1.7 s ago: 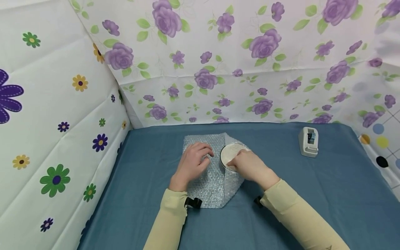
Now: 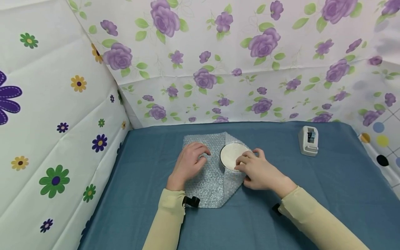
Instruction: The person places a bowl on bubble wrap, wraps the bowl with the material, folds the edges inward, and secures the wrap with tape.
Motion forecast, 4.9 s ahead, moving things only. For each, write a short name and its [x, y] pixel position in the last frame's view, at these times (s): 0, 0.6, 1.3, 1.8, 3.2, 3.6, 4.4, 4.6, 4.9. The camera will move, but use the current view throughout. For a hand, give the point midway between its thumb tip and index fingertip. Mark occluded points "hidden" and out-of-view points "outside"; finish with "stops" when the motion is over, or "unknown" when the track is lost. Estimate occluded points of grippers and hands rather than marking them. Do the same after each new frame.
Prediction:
left hand: [204, 154] [187, 145] [185, 140] [187, 136] [188, 140] [187, 140] [192, 138] [196, 139] [203, 141]

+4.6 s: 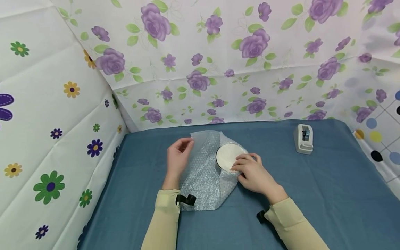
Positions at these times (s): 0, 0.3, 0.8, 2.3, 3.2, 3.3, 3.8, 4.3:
clear bubble wrap sheet: [211, 171] [212, 171] [215, 172] [220, 172] stops
left hand: [191, 140] [198, 142] [210, 149] [223, 158] [222, 161] [221, 161] stops

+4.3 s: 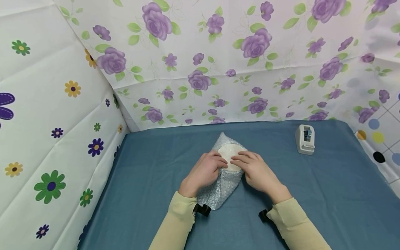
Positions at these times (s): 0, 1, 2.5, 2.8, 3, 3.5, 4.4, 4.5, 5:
left hand: [220, 164] [221, 166] [220, 166] [220, 166] [220, 165] [218, 166] [199, 175] [198, 179] [186, 180]

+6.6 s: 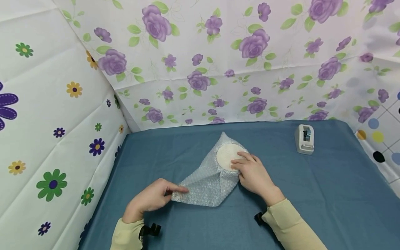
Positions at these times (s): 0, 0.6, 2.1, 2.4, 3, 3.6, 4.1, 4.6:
clear bubble wrap sheet: [217, 172] [219, 170] [224, 165] [226, 165] [230, 162] stops
left hand: [179, 192] [183, 182] [201, 160] [210, 159] [221, 154] [223, 157] [223, 156] [224, 165]
right hand: [232, 168] [232, 168] [232, 168] [232, 168] [236, 171] [236, 171] [235, 169] [239, 159]

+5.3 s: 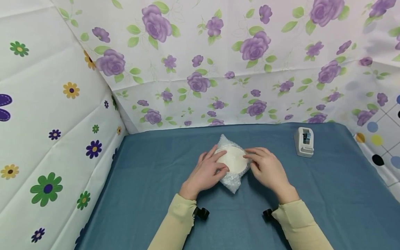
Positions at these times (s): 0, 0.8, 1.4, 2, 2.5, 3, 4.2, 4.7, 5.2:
right hand: [244, 157] [308, 143] [303, 146] [303, 145] [309, 146] [307, 149] [306, 153] stops

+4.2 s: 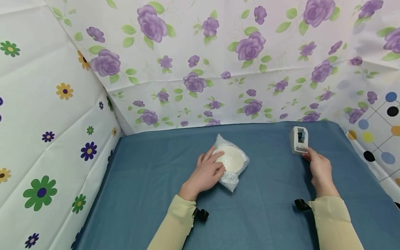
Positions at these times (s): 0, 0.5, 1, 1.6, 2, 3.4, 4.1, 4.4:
piece of clear tape: hidden hidden hidden [301, 153] [302, 154] [300, 158] [258, 156] [230, 157]
right hand: [301, 151] [301, 152] [302, 152] [300, 155] [300, 159] [299, 159] [257, 155] [231, 157]

